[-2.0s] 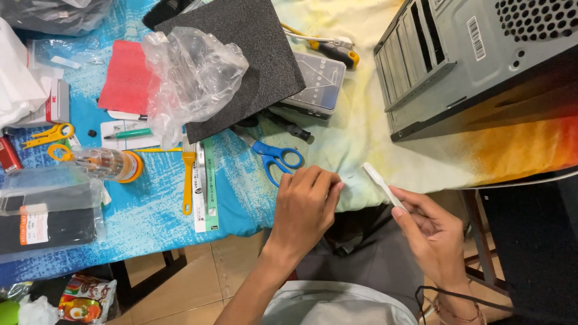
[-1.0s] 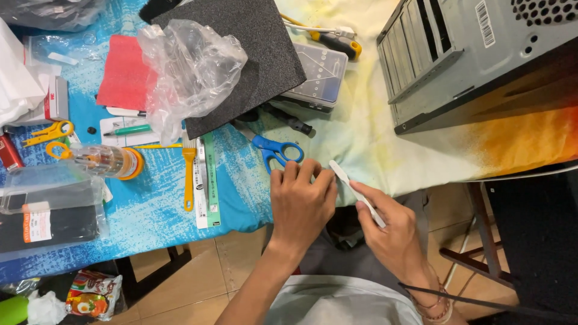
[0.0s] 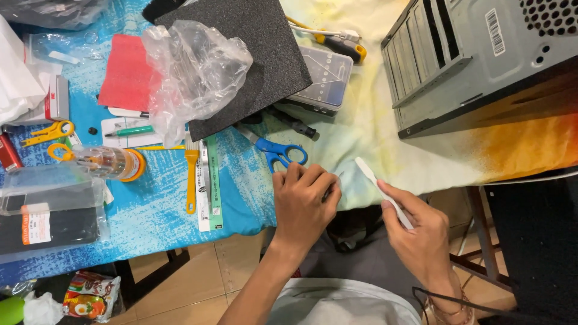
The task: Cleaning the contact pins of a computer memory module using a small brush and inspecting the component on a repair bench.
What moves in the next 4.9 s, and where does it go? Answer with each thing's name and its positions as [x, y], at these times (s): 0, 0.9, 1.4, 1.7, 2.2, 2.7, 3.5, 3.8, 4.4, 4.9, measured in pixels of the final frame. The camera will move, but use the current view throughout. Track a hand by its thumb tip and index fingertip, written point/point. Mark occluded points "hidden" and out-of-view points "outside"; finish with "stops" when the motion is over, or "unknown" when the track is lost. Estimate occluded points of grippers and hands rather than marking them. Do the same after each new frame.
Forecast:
white toothbrush: [386, 195] [378, 196] [382, 192] [378, 196] [396, 198] [401, 241] [382, 203] [368, 202] [368, 213] [369, 217]
thin clear pin-like piece: [340, 176] [340, 175] [341, 176] [341, 175] [355, 191] [377, 215] hidden hidden hidden [341, 177]
left hand: [331, 179]/[331, 188] [332, 180]/[332, 187] [333, 181]/[332, 186] [332, 180]/[330, 184] [333, 177]/[333, 180] [363, 218]/[370, 227] [335, 183]/[335, 187] [324, 175]/[335, 183] [325, 183]/[333, 183] [328, 182]/[335, 182]
right hand: [386, 204]/[379, 184] [379, 203]/[370, 186] [382, 201]/[375, 183] [380, 205]/[371, 186] [401, 212]/[390, 192] [401, 247]/[393, 228] [383, 214]/[376, 191] [367, 212]/[357, 187] [370, 223]/[359, 200] [370, 227]/[360, 204]

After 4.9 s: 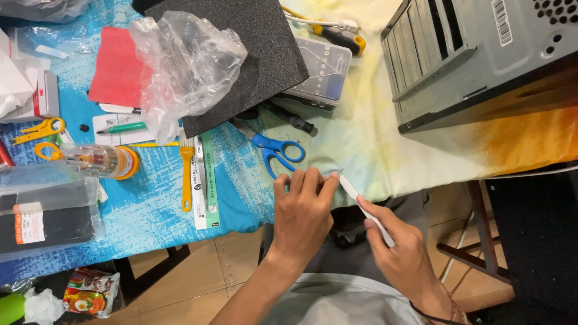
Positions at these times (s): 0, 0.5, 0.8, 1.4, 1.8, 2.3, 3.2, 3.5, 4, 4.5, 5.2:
white toothbrush: [368, 213] [377, 213] [359, 200] [371, 206] [362, 202] [369, 208] [360, 199] [362, 201] [356, 203] [354, 202] [365, 201]
left hand: [326, 177]/[333, 178] [314, 181]/[330, 177] [314, 181]/[330, 179] [323, 177]/[326, 183] [319, 179]/[329, 179] [314, 181]/[327, 180] [321, 178]/[325, 184] [322, 179]/[328, 182] [311, 184]/[325, 188] [315, 185]/[328, 179] [322, 187]/[331, 187]
right hand: [369, 223]/[359, 200] [378, 222]/[367, 197] [360, 208]/[352, 189] [372, 217]/[364, 194] [363, 212]/[354, 191] [370, 217]/[362, 197] [360, 207]/[354, 188] [361, 210]/[356, 189] [356, 210]/[349, 193] [353, 208]/[346, 191] [364, 208]/[360, 191]

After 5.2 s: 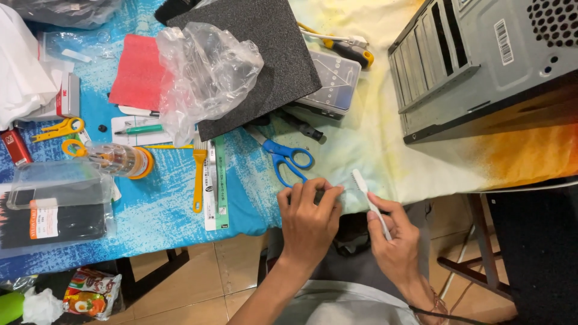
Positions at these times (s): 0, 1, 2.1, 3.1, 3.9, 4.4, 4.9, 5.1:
white toothbrush: [373, 206] [361, 209] [390, 199] hidden [350, 179] stops
thin clear pin-like piece: hidden hidden [335, 185] [278, 163] [208, 180] [160, 191] [163, 185] [165, 189]
left hand: [331, 191]/[340, 191] [327, 194]/[334, 192] [326, 192]/[329, 186] [268, 172]/[275, 170] [220, 197]/[221, 195] [155, 196]/[147, 193] [153, 196]/[146, 186] [165, 193]/[149, 185]
right hand: [371, 214]/[367, 197] [360, 217]/[354, 201] [387, 208]/[382, 188] [309, 147]/[307, 146] [248, 177]/[246, 177] [174, 186]/[168, 186] [192, 179]/[182, 180] [203, 175]/[192, 179]

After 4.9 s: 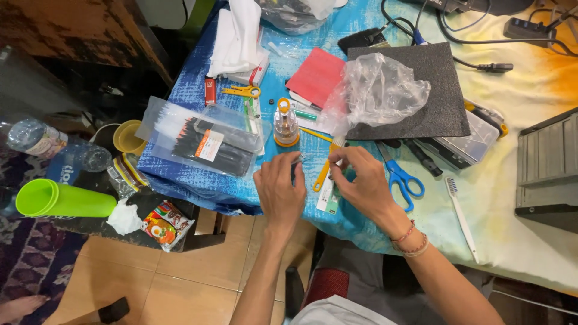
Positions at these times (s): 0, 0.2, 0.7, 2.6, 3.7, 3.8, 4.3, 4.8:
black foam sheet: [405, 93] [405, 93] [405, 93] [405, 93] [386, 45] [387, 46] [375, 15] outside
crumpled clear plastic bag: [376, 93] [376, 93] [376, 93] [376, 93] [342, 40] [341, 41] [348, 18] [348, 18]
grey plastic tool case: [469, 140] [469, 140] [469, 140] [469, 140] [440, 123] [434, 122] [483, 109] [441, 127]
left hand: [299, 164]/[300, 155] [309, 166]/[305, 154] [424, 193]/[436, 180] outside [390, 90]/[405, 41] [397, 107]/[412, 57] [372, 60]/[375, 25] [368, 45]/[369, 25]
right hand: [333, 164]/[330, 161] [350, 164]/[343, 163] [445, 193]/[444, 183] [462, 196]/[476, 184] [435, 135]/[467, 99] [426, 143]/[457, 93] [459, 118]/[518, 84] [431, 146]/[459, 96]

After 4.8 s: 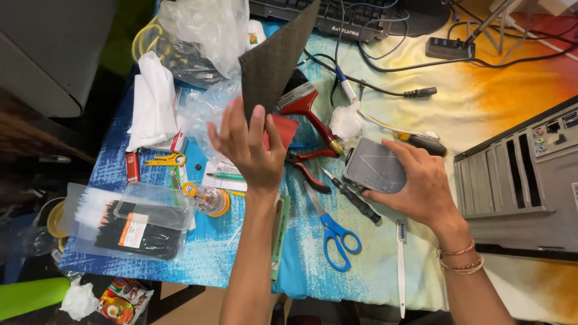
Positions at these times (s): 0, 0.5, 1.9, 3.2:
black foam sheet: [273, 65] [351, 81] [341, 67] [341, 67]
crumpled clear plastic bag: [212, 113] [268, 107] [283, 38] [283, 33]
red sheet: [275, 134] [275, 134] [244, 99] [311, 115]
left hand: [268, 114]/[257, 103] [311, 133]/[328, 122] [239, 126]/[252, 122] [272, 141]/[275, 119]

